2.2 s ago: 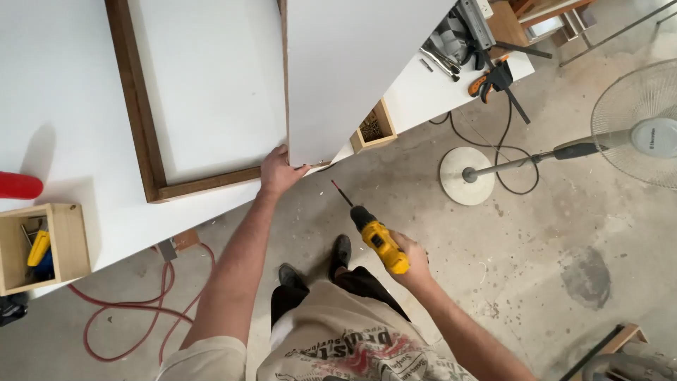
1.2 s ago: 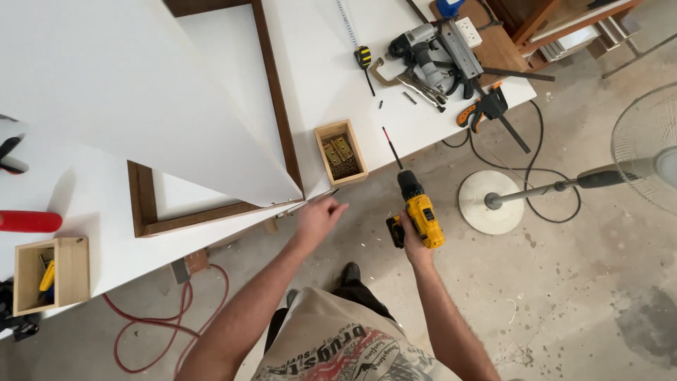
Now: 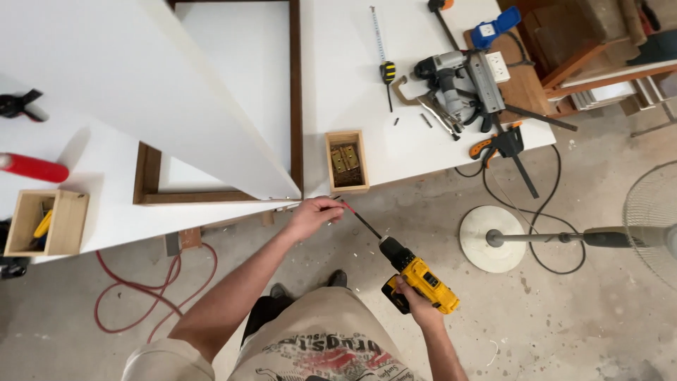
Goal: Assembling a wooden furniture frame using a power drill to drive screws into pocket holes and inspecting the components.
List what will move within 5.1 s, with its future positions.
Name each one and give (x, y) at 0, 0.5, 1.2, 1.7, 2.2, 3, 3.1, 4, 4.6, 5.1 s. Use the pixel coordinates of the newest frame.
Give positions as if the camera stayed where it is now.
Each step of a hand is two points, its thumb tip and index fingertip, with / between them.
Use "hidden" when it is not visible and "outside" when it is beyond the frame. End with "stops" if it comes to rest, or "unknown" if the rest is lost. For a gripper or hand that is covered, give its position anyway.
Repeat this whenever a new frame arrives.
yellow cordless drill: (419, 278) (382, 292) (294, 274) (277, 236) (270, 229) (256, 220) (254, 219) stops
left hand: (342, 211)/(345, 208) (264, 233)/(271, 228) (262, 221)/(267, 215) (266, 216)/(267, 201) (261, 204)/(261, 185) (263, 205)/(257, 199) stops
right hand: (400, 279)/(403, 281) (357, 298)/(361, 301) (287, 288)/(302, 296) (275, 254)/(295, 255) (270, 250)/(289, 240) (253, 241)/(275, 228) (250, 240)/(272, 228) (244, 237)/(265, 223) (252, 240)/(267, 227) (250, 241)/(265, 227)

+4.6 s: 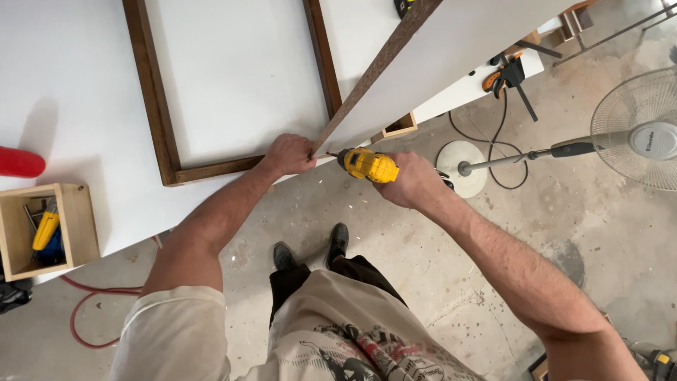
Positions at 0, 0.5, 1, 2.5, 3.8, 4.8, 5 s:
yellow cordless drill: (366, 165) (365, 165) (365, 167) (366, 169) (382, 220) (372, 169) (377, 168)
right hand: (376, 188)/(383, 173) (376, 189)/(383, 173) (377, 190)/(383, 172) (378, 189)/(381, 171) (388, 234)/(392, 215) (400, 183)/(395, 171) (402, 185)/(396, 168)

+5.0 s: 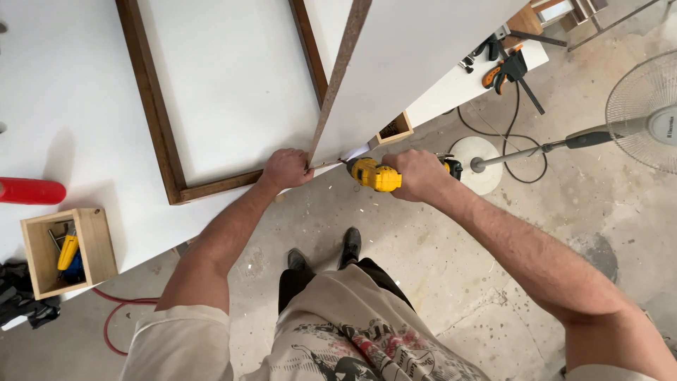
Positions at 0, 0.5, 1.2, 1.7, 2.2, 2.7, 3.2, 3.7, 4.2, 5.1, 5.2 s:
yellow cordless drill: (373, 175) (371, 202) (470, 213) (465, 73) (469, 65) stops
small wooden box of brass hardware: (394, 129) (394, 129) (394, 129) (394, 129) (400, 103) (404, 74) stops
left hand: (312, 171)/(302, 165) (312, 171)/(301, 166) (313, 175)/(297, 164) (364, 216)/(346, 210) (429, 109)/(391, 100) (436, 107)/(416, 87) (405, 205)/(377, 173) (59, 290)/(40, 295) (52, 293)/(49, 289) (206, 228)/(215, 203) (211, 233)/(246, 207)
right hand: (394, 191)/(388, 174) (393, 213)/(385, 196) (450, 217)/(452, 210) (459, 82)/(460, 74) (449, 107)/(449, 103) (443, 120)/(437, 115) (404, 179)/(370, 220) (280, 244)/(277, 247) (264, 264)/(262, 265) (236, 265)/(209, 231) (213, 311)/(202, 244)

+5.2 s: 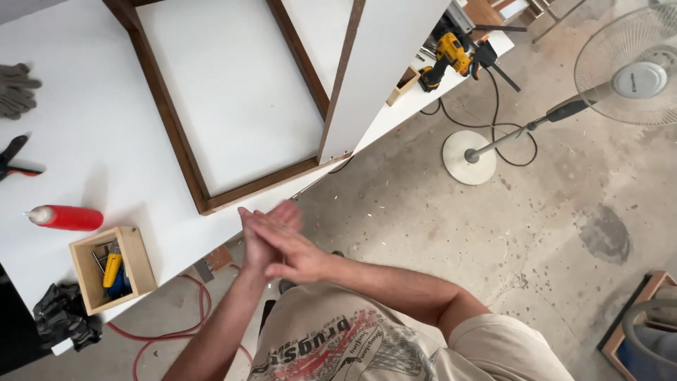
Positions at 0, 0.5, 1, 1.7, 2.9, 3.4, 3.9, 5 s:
wooden box of hand tools: (112, 269) (112, 269) (122, 255) (139, 240) (127, 242) stops
left hand: (253, 215)/(276, 195) (314, 244)/(291, 192) (158, 275)/(135, 271) (178, 250)/(156, 245) unknown
right hand: (267, 279)/(247, 224) (294, 229)/(278, 233) (303, 244)/(308, 255) (272, 270)/(274, 279) outside outside outside outside

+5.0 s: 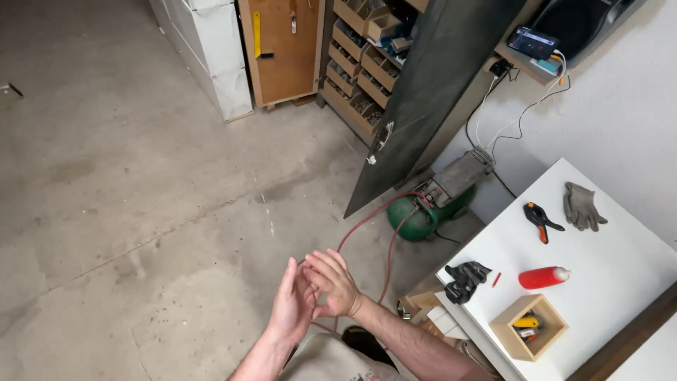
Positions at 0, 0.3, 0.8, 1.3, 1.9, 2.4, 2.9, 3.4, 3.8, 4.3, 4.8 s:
yellow razor scraper: hidden hidden hidden hidden outside outside outside (284, 90) (326, 241) outside outside
left hand: (293, 259)/(322, 258) (272, 207)/(276, 207) (263, 73)/(265, 75) (277, 12)/(270, 16) outside outside outside (296, 99)/(295, 101) (375, 207)/(362, 202) (509, 336)/(493, 339) outside
right hand: (315, 317)/(304, 271) (297, 209)/(294, 208) (303, 90)/(299, 92) outside outside outside outside (276, 78)/(287, 93) (322, 243)/(320, 240) outside outside

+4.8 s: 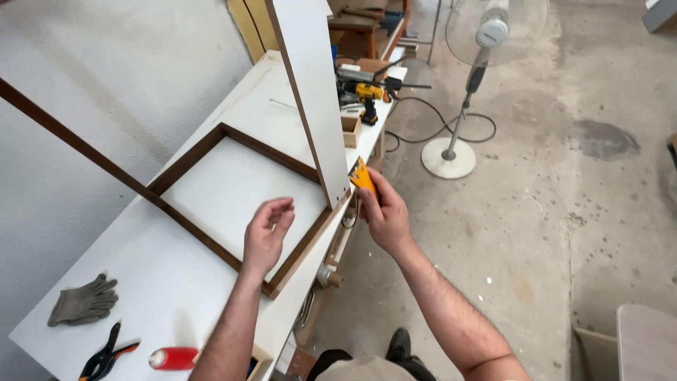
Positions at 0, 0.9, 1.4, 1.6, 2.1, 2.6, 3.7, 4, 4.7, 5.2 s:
yellow razor scraper: (363, 179) outside outside outside outside outside (351, 214) (339, 208) stops
left hand: (291, 211)/(289, 201) outside outside outside outside outside (343, 177)/(334, 180) (343, 170)/(332, 176) stops
right hand: (364, 188)/(366, 168) outside outside outside outside outside (355, 213)/(351, 216) (342, 212)/(340, 211) (341, 208)/(342, 203) (340, 210)/(340, 204)

